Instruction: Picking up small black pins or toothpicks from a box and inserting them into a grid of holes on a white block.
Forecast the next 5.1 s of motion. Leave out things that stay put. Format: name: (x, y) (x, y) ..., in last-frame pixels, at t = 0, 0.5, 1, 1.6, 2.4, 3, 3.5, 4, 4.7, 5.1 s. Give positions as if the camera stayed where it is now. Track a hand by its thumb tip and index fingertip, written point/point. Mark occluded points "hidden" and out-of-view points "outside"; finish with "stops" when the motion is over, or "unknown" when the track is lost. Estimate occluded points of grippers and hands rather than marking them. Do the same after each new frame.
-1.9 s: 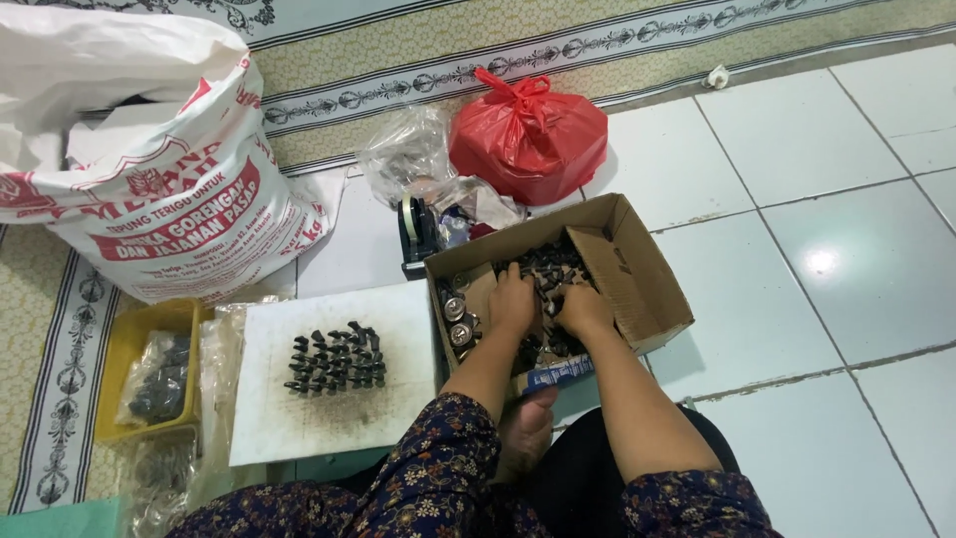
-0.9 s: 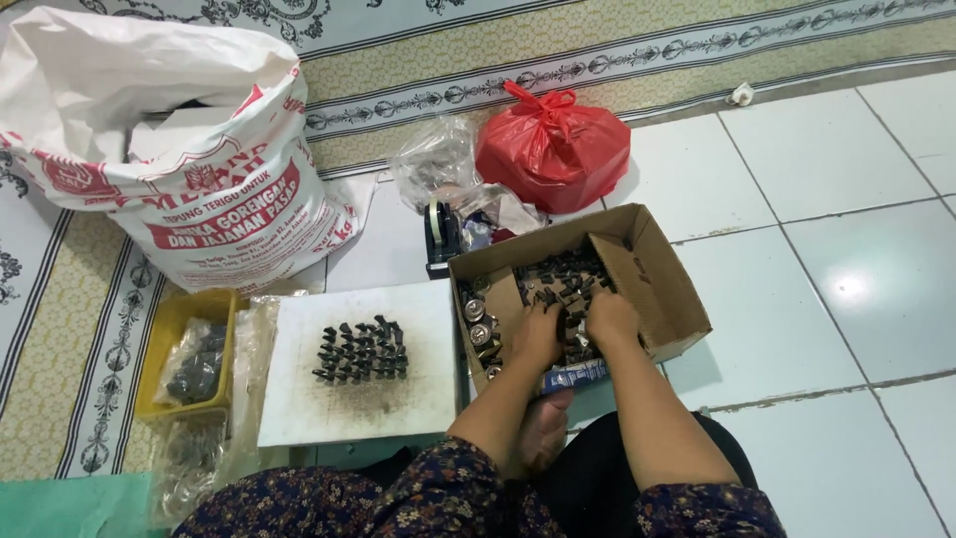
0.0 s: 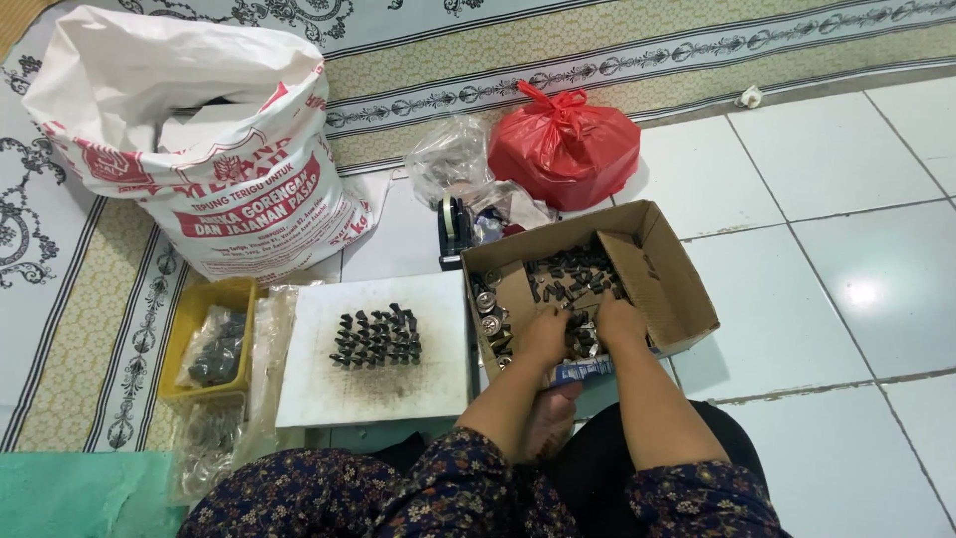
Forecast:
small black pin: hidden hidden (567, 293) (551, 302) (528, 316) (489, 359) (426, 402) (416, 407) (428, 415) (437, 417)
left hand: (571, 347)/(568, 316) (564, 329)/(566, 316) (571, 302)/(559, 292) (569, 328)/(567, 320) (544, 325)/(524, 306) (493, 364)/(491, 360) (429, 403)/(432, 395) (426, 404)/(428, 393) (435, 413)/(436, 405) (442, 415)/(442, 407)
right hand: (611, 320)/(609, 305) (608, 322)/(606, 320) (570, 306)/(571, 294) (605, 308)/(604, 318) (540, 312)/(543, 296) (500, 347)/(499, 346) (491, 342)/(488, 333) (431, 391)/(431, 391) (443, 403)/(444, 399) (446, 414)/(450, 401)

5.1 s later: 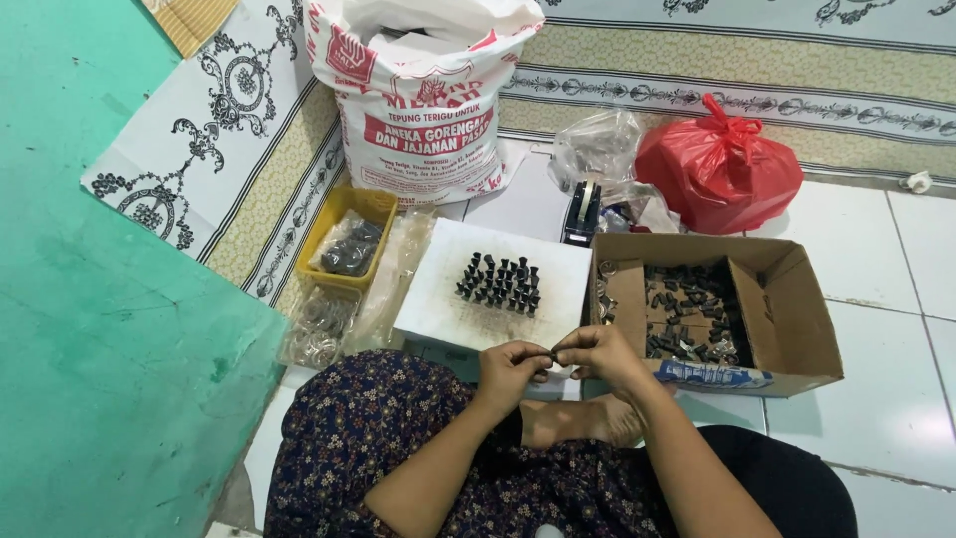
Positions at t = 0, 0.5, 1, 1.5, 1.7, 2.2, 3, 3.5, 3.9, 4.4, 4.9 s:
small black pin: (553, 356) (553, 359) (546, 331) (534, 269) (533, 264) (540, 269) stops
small black pin: hidden hidden hidden hidden hidden hidden hidden (668, 315) (666, 308) (661, 305) (630, 310)
left hand: (549, 358)/(548, 353) (544, 362)/(546, 357) (539, 333)/(537, 328) (521, 261)/(523, 251) (525, 252)/(528, 242) (626, 275)/(629, 265) (659, 334)/(664, 326) (666, 323)/(671, 320) (673, 316)/(669, 305) (679, 312)/(670, 305) (636, 316)/(631, 309)
right hand: (554, 358)/(556, 350) (553, 364)/(555, 357) (546, 340)/(550, 329) (543, 265)/(545, 255) (540, 265)/(538, 255) (673, 280)/(674, 260) (698, 331)/(694, 328) (676, 328)/(681, 320) (684, 309)/(683, 310) (680, 300)/(677, 303) (651, 306)/(651, 300)

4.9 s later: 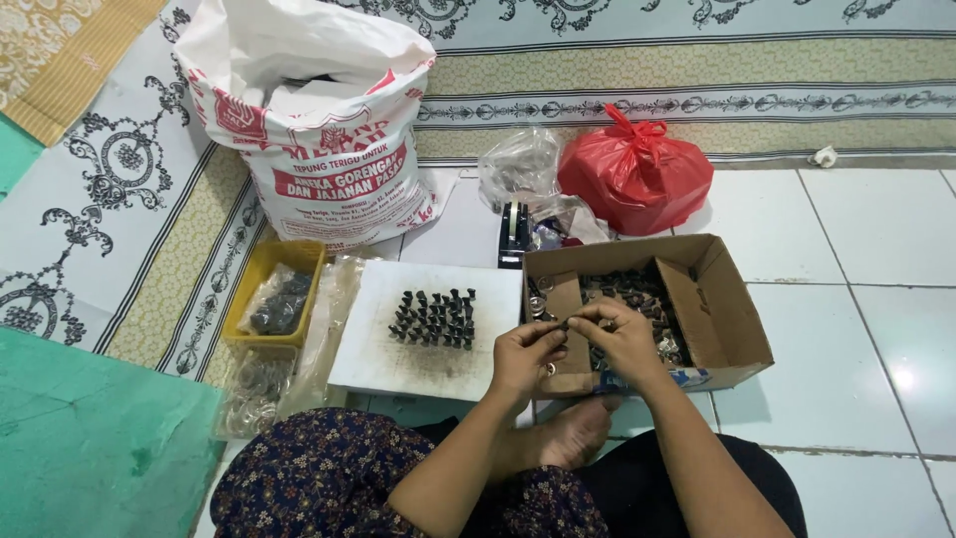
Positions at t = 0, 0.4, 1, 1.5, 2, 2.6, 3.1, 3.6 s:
small black pin: (563, 324) (543, 340) (527, 366) (471, 331) (473, 338) (474, 346) stops
small black pin: hidden hidden (531, 381) (487, 334) (495, 326) (485, 347) stops
left hand: (564, 332)/(561, 325) (541, 346)/(539, 340) (520, 370)/(518, 366) (459, 336)/(457, 329) (497, 331)/(494, 317) (603, 317)/(603, 299) (601, 315)/(610, 296) (600, 320)/(593, 312)
right hand: (572, 322)/(572, 316) (551, 344)/(548, 336) (521, 374)/(527, 369) (484, 338)/(487, 326) (494, 343)/(493, 334) (628, 327)/(630, 323) (627, 309)/(621, 314) (603, 314)/(603, 307)

